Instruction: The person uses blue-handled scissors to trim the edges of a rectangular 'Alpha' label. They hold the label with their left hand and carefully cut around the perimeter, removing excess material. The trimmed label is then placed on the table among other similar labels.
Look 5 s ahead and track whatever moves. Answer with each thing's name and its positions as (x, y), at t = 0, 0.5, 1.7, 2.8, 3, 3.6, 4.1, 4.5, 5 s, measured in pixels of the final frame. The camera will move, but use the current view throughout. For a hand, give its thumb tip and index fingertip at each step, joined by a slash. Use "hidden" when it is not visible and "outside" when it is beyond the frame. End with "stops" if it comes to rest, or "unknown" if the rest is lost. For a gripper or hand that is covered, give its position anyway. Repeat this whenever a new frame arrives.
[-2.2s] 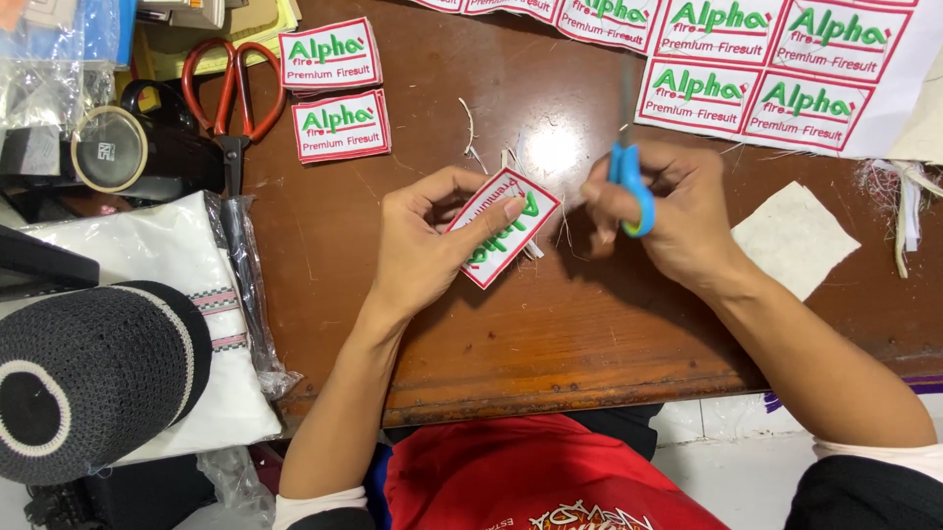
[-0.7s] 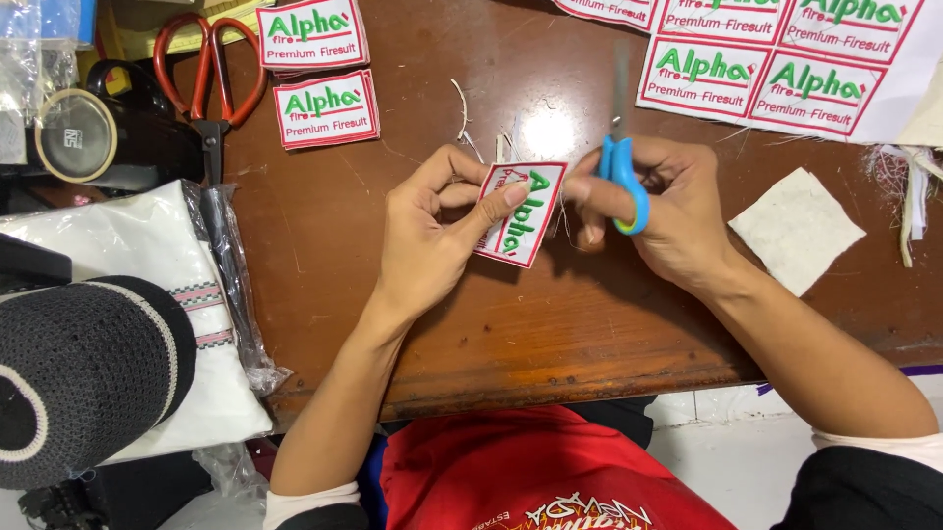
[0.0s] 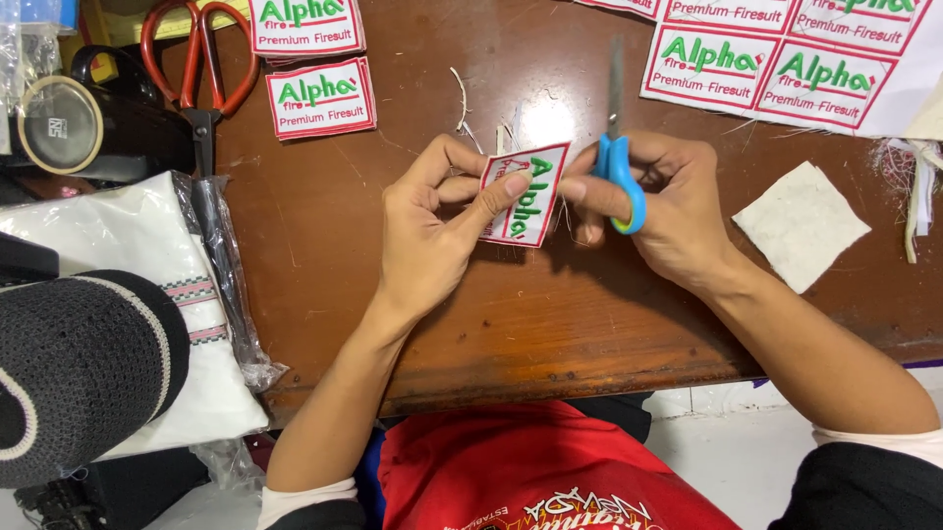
blue-handled scissors: (614, 143) (626, 142) (604, 158) (582, 179) (598, 164) (582, 174) (600, 164) (595, 162) (621, 142)
red-bordered Alpha label: (523, 196) (530, 207) (501, 179) (497, 169) (487, 163) (497, 166) (509, 244) (504, 233) (488, 220)
left hand: (525, 179)/(506, 177) (534, 187)/(514, 188) (499, 159)/(479, 162) (489, 153)/(467, 155) (479, 146)/(457, 148) (489, 154)/(467, 150) (544, 229)/(539, 209) (529, 208)/(523, 200) (510, 191)/(505, 189)
right hand: (555, 186)/(566, 173) (564, 176)/(577, 168) (557, 200)/(564, 191) (542, 223)/(547, 210) (555, 207)/(560, 199) (534, 220)/(544, 210) (550, 210)/(563, 214) (548, 211)/(556, 208) (567, 185)/(577, 194)

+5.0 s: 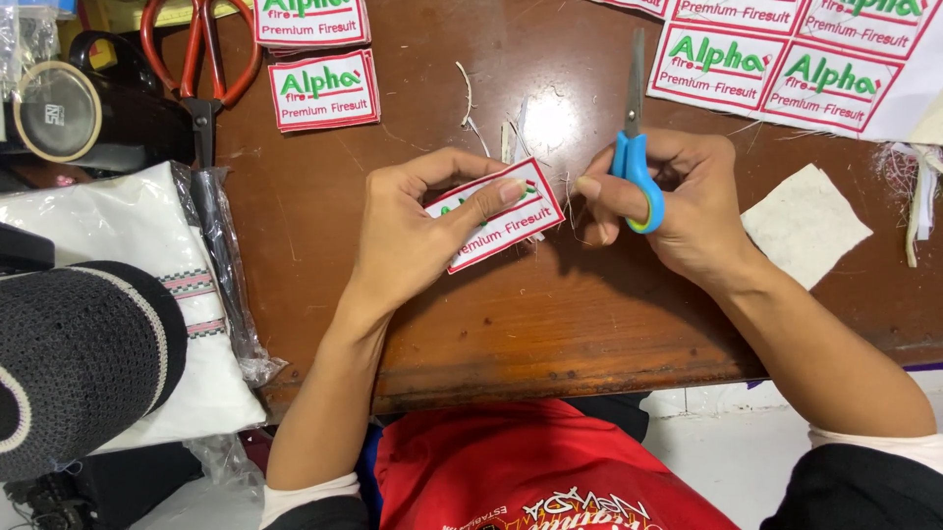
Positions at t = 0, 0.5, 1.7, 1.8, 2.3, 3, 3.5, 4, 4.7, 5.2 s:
blue-handled scissors: (631, 140) (601, 162) (657, 125) (673, 113) (640, 131) (614, 153) (643, 134) (623, 144) (628, 139) (645, 128)
red-bordered Alpha label: (494, 216) (492, 208) (532, 204) (530, 204) (534, 204) (532, 194) (518, 179) (533, 191) (529, 193) (531, 201)
left hand: (517, 188)/(511, 186) (513, 182)/(506, 175) (531, 201)/(533, 180) (530, 202)/(532, 180) (534, 200)/(536, 179) (530, 191)/(530, 174) (517, 180)/(516, 164) (532, 191)/(531, 170) (527, 191)/(526, 170) (530, 197)/(531, 182)
right hand: (575, 183)/(585, 192) (555, 208)/(561, 205) (595, 164)/(601, 166) (606, 151)/(616, 164) (578, 177)/(586, 162) (557, 196)/(565, 193) (582, 173)/(598, 189) (564, 187)/(571, 184) (568, 189)/(574, 178) (586, 175)/(596, 174)

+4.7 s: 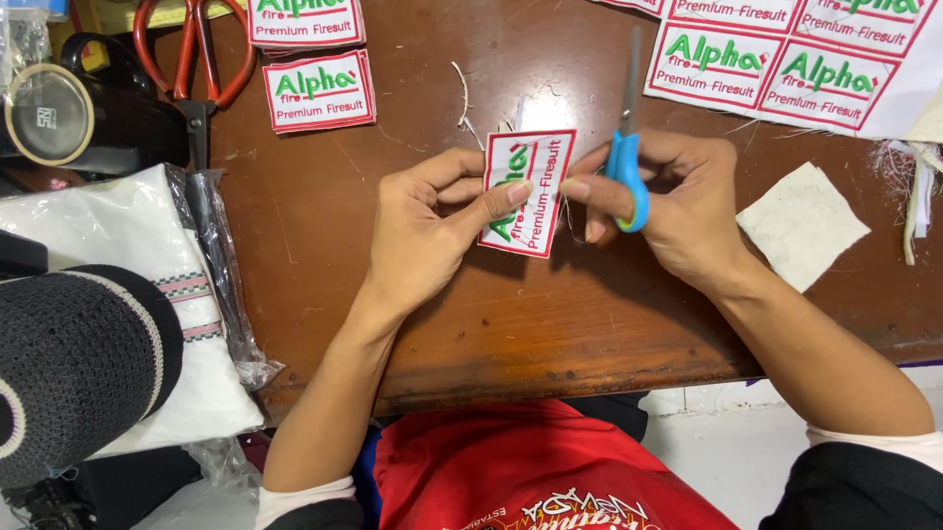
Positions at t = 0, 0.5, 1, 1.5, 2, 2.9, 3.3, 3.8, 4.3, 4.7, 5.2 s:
blue-handled scissors: (625, 138) (642, 127) (633, 125) (634, 129) (607, 151) (591, 169) (630, 133) (609, 154) (641, 127) (645, 126) (622, 141)
red-bordered Alpha label: (526, 193) (528, 201) (532, 206) (527, 196) (525, 190) (516, 168) (511, 136) (509, 133) (510, 138) (529, 153) (530, 155)
left hand: (524, 191)/(523, 170) (527, 197)/(528, 182) (532, 201)/(534, 182) (526, 194)/(525, 179) (523, 190)/(519, 176) (513, 174)/(509, 151) (530, 193)/(526, 168) (529, 192)/(521, 178) (526, 188)/(521, 166) (547, 195)/(536, 175) (553, 195)/(541, 176)
right hand: (565, 189)/(571, 178) (584, 174)/(593, 174) (576, 176)/(584, 165) (575, 178)/(587, 180) (559, 201)/(561, 191) (544, 215)/(550, 213) (573, 180)/(586, 182) (560, 201)/(568, 197) (585, 172)/(590, 164) (582, 167)/(590, 159) (566, 185)/(576, 163)

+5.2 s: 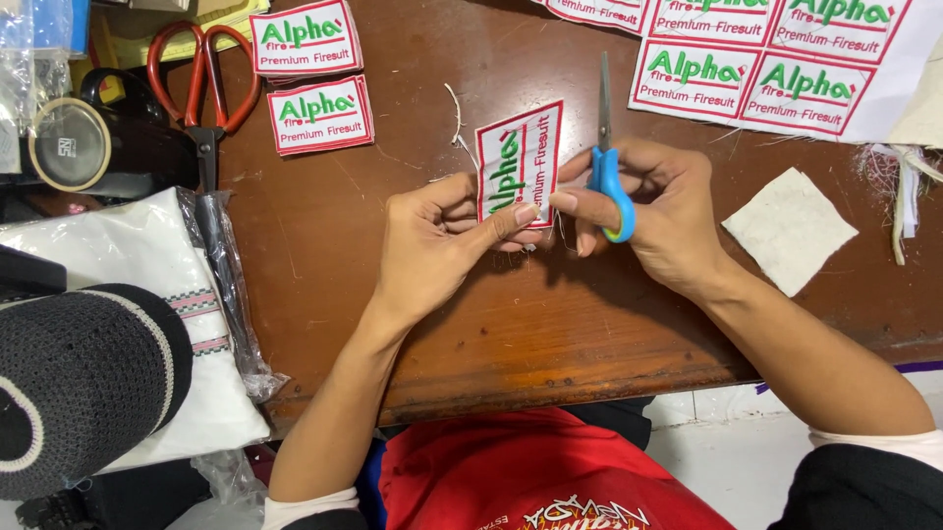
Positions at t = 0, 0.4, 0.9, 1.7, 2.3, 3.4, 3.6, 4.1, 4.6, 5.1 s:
blue-handled scissors: (606, 153) (605, 152) (637, 131) (670, 110) (648, 120) (550, 222) (545, 226) stops
red-bordered Alpha label: (519, 169) (524, 172) (532, 174) (535, 182) (524, 224) (444, 161) stops
left hand: (541, 206)/(529, 188) (545, 209)/(532, 194) (545, 216)/(535, 206) (548, 218)/(538, 208) (495, 191)/(506, 176) (485, 181)/(462, 157) stops
right hand: (554, 197)/(563, 176) (549, 200)/(560, 174) (578, 165)/(587, 163) (603, 138)/(612, 133) (612, 161)/(601, 159) (526, 282)/(532, 249) (521, 288)/(532, 259) (522, 280)/(533, 258) stops

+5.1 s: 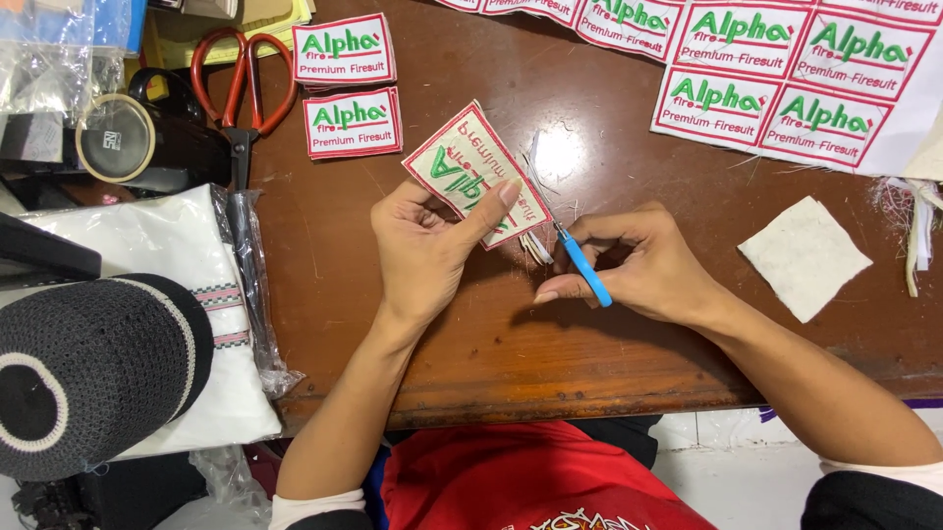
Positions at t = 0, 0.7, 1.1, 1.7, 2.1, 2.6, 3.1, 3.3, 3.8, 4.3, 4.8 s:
red-bordered Alpha label: (476, 175) (481, 178) (485, 180) (491, 184) (497, 188) (498, 190) (502, 194) (499, 197) (504, 201) (510, 206) (516, 209)
left hand: (512, 190)/(487, 165) (519, 195)/(493, 170) (524, 197)/(497, 169) (527, 200)/(506, 177) (533, 205)/(510, 179) (537, 205)/(514, 181) (540, 211)/(520, 182) (522, 189)/(510, 186) (525, 191)/(514, 190) (535, 192)/(521, 193) (539, 194)/(527, 194)

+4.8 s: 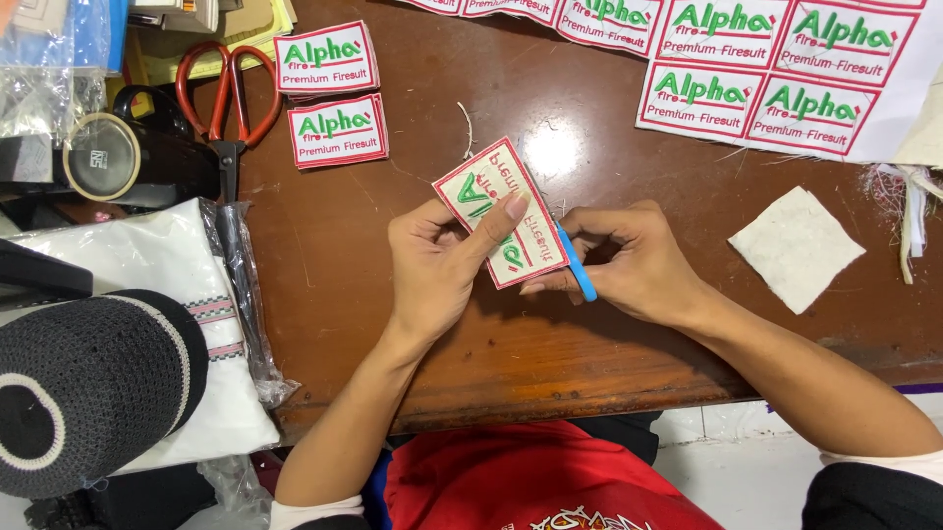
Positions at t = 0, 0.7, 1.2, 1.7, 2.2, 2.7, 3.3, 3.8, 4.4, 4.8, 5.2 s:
blue-handled scissors: (561, 233) (577, 215) (603, 184) (599, 198) (592, 211) (572, 215) (564, 239) (564, 235) (603, 191) (592, 206) (640, 153)
red-bordered Alpha label: (501, 212) (494, 209) (497, 210) (512, 217) (521, 205) (485, 223) (463, 240) (464, 240) (474, 250) (507, 260) (502, 205)
left hand: (523, 197)/(511, 197) (513, 202)/(504, 197) (510, 244)/(529, 202) (527, 233)/(547, 212) (488, 205)/(510, 184) (492, 196)/(489, 181) (485, 218)/(481, 217) (483, 220)/(483, 213) (506, 238)/(509, 230) (529, 286)/(520, 196) (521, 234)/(513, 217)
right hand: (526, 284)/(544, 265) (545, 271)/(564, 253) (569, 231)/(553, 214) (558, 241)/(567, 246) (557, 263)/(562, 257) (532, 272)/(544, 251) (559, 299)/(569, 275) (553, 295)/(564, 268) (550, 256)/(566, 228) (556, 248)/(562, 234) (589, 193)/(595, 200)

